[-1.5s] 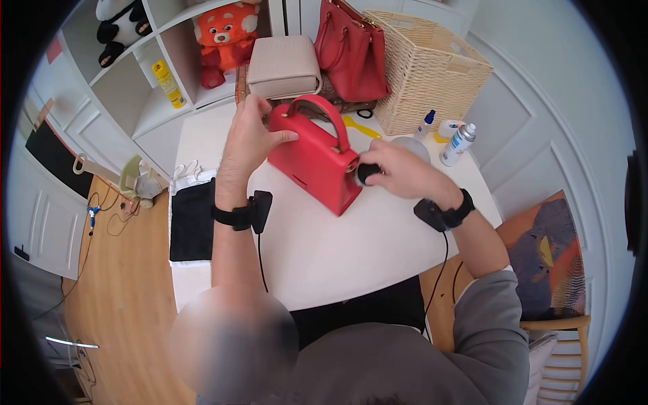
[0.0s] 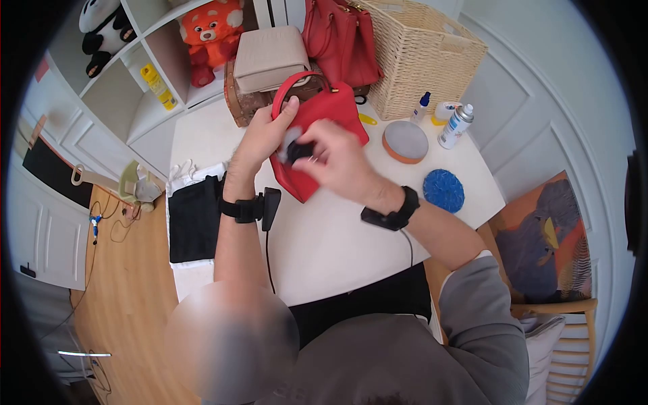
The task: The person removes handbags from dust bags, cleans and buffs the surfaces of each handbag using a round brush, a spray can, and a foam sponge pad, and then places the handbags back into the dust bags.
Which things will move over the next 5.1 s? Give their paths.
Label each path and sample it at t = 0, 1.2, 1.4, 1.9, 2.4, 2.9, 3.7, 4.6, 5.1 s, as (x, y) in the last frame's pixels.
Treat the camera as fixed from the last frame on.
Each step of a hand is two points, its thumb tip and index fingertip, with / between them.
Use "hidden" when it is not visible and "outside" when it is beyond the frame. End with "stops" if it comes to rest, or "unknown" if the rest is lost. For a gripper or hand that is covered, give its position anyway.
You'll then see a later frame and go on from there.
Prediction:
red leather top-handle handbag with V logo: (324, 132) (309, 147) (320, 138) (311, 149) (308, 147) (314, 143) (314, 147) (303, 146) (303, 146)
round black brush with white bristles: (297, 150) (326, 142) (288, 169) (338, 124) (335, 139) (306, 174) (329, 170) (376, 122) (326, 169)
left hand: (297, 99)/(296, 112) (299, 111)/(294, 117) (294, 105)/(293, 115) (305, 129)/(297, 113) (297, 122)/(289, 111) (300, 122)/(292, 112) (297, 123)/(291, 110) (282, 128)/(270, 117) (289, 130)/(279, 121)
right hand: (298, 166)/(305, 145) (332, 159)/(334, 134) (295, 181)/(291, 159) (342, 136)/(351, 118) (334, 154)/(344, 137) (308, 185)/(312, 166) (330, 178)/(333, 164) (371, 129)/(381, 115) (327, 180)/(331, 163)

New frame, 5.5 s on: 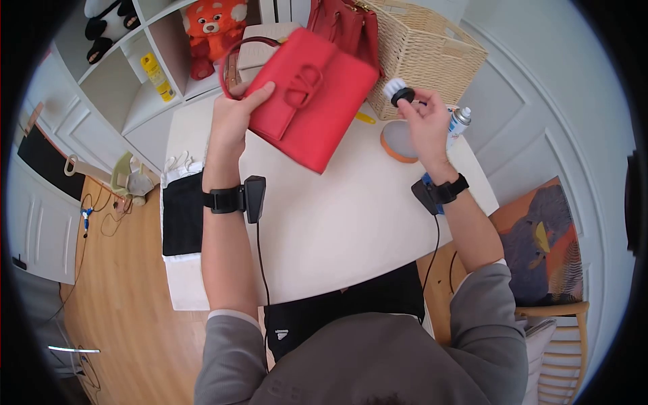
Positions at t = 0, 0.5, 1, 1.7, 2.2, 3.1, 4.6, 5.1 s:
red leather top-handle handbag with V logo: (313, 101) (287, 60) (322, 97) (313, 88) (306, 80) (324, 104) (313, 141) (310, 141)
round black brush with white bristles: (399, 93) (329, 164) (409, 51) (401, 47) (357, 93) (417, 77) (375, 108) (355, 158)
left hand: (270, 83)/(269, 81) (230, 76)/(246, 68) (258, 88)/(275, 83) (252, 91)/(271, 86) (249, 89)/(268, 82) (265, 87)/(277, 83) (299, 131)/(298, 109) (294, 133)/(293, 110)
right hand: (396, 104)/(406, 93) (342, 180)/(341, 149) (410, 63)/(421, 50) (397, 59)/(411, 45) (362, 111)/(375, 82) (409, 88)/(423, 70) (374, 124)/(385, 104) (356, 169)/(357, 152)

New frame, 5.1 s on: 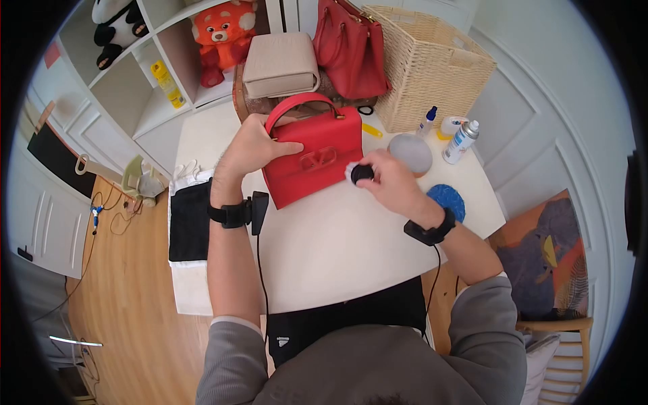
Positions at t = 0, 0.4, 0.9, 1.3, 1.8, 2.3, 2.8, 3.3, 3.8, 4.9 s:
red leather top-handle handbag with V logo: (314, 157) (320, 153) (332, 149) (330, 164) (325, 166) (325, 161) (322, 165) (324, 164) (327, 165) (313, 166)
round black brush with white bristles: (359, 173) (385, 126) (383, 136) (387, 125) (364, 145) (369, 148) (368, 147) (356, 172) (356, 166) (355, 200)
left hand: (298, 149)/(298, 125) (298, 115)/(284, 78) (355, 137)/(321, 122) (355, 144)/(320, 136) (348, 145)/(319, 134) (356, 151)/(322, 125) (343, 153)/(319, 125) (348, 162)/(324, 125) (347, 170)/(327, 131) (349, 164)/(317, 134)
right hand: (361, 184)/(362, 168) (384, 135)/(387, 118) (382, 150)/(380, 133) (387, 140)/(394, 117) (367, 158)/(369, 139) (367, 162)/(374, 142) (368, 159)/(377, 141) (360, 184)/(358, 166) (361, 176)/(360, 159) (362, 208)/(353, 194)

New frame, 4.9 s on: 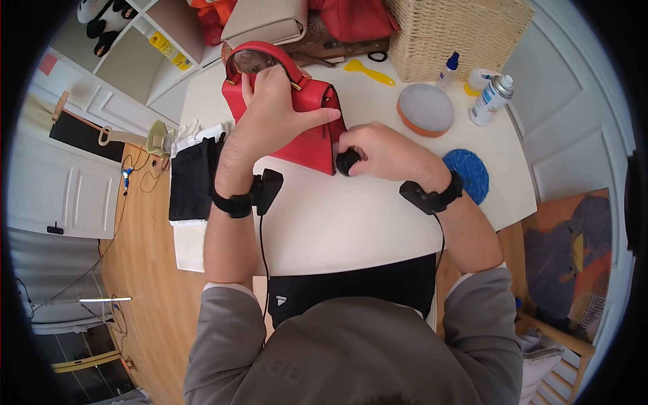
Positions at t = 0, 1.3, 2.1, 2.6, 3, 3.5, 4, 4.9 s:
red leather top-handle handbag with V logo: (290, 122) (308, 121) (297, 115) (293, 109) (293, 109) (293, 106) (290, 107) (265, 106)
round black brush with white bristles: (346, 160) (387, 90) (354, 124) (346, 143) (339, 120) (348, 138) (339, 146) (386, 101)
left hand: (332, 118)/(295, 85) (266, 134)/(284, 86) (341, 109)/(319, 89) (315, 117)/(305, 97) (322, 102)/(306, 87) (311, 96)/(296, 83) (310, 97)/(297, 84) (331, 96)/(301, 71)
right hand: (355, 170)/(344, 152) (385, 100)/(387, 76) (353, 134)/(355, 112) (363, 156)/(351, 134) (348, 137)/(347, 114) (358, 138)/(349, 124) (349, 149)/(337, 135) (383, 99)/(385, 87)

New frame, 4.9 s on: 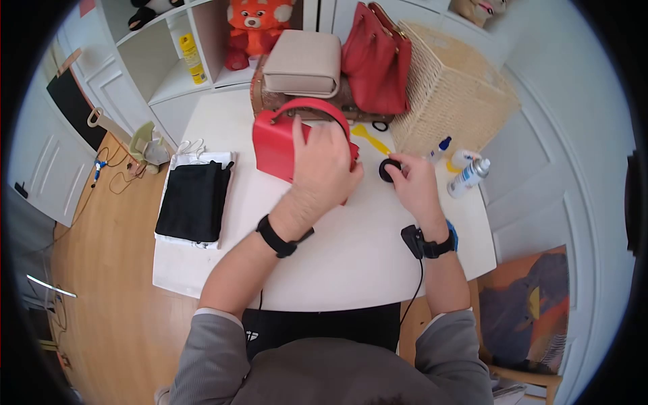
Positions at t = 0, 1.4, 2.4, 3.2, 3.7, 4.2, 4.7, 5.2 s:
red leather top-handle handbag with V logo: (296, 152) (318, 164) (321, 169) (317, 169) (320, 168) (321, 170) (321, 171) (324, 164)
left hand: (353, 159)/(336, 131) (303, 164)/(299, 135) (304, 156)/(286, 142) (301, 163)/(291, 137) (301, 163)/(295, 138) (294, 167)/(292, 136) (287, 164)/(293, 136) (284, 144)/(289, 122)
right hand: (388, 169)/(391, 159) (340, 164)/(345, 139) (344, 160)/(357, 135) (341, 168)/(346, 142) (344, 156)/(347, 136) (346, 162)/(348, 140) (346, 164)/(351, 140) (406, 152)/(422, 131)

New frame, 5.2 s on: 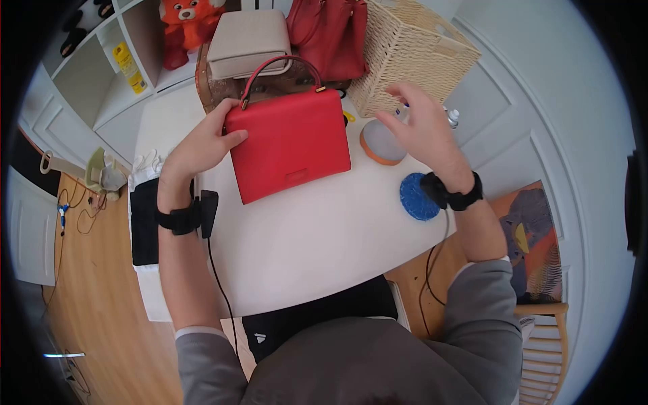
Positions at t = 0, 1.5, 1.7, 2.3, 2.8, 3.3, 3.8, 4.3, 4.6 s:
round orange and gray foam sponge pad: (383, 142) (341, 185) (336, 179) (297, 203) (250, 169) (325, 178) (344, 181) (355, 200) (368, 195)
left hand: (245, 131)/(245, 107) (245, 132)/(246, 105) (244, 131)/(245, 104) (244, 111)/(246, 104) (234, 93)/(244, 106) (255, 134)/(245, 102) (257, 137)/(247, 104) (256, 141)/(246, 110) (257, 158)/(254, 117)
right hand: (378, 114)/(390, 91) (358, 210)/(334, 172) (359, 209)/(330, 165) (318, 220)/(290, 183) (272, 198)/(242, 154) (349, 217)/(318, 181) (356, 209)/(335, 170) (366, 225)/(347, 188) (375, 223)/(362, 183)

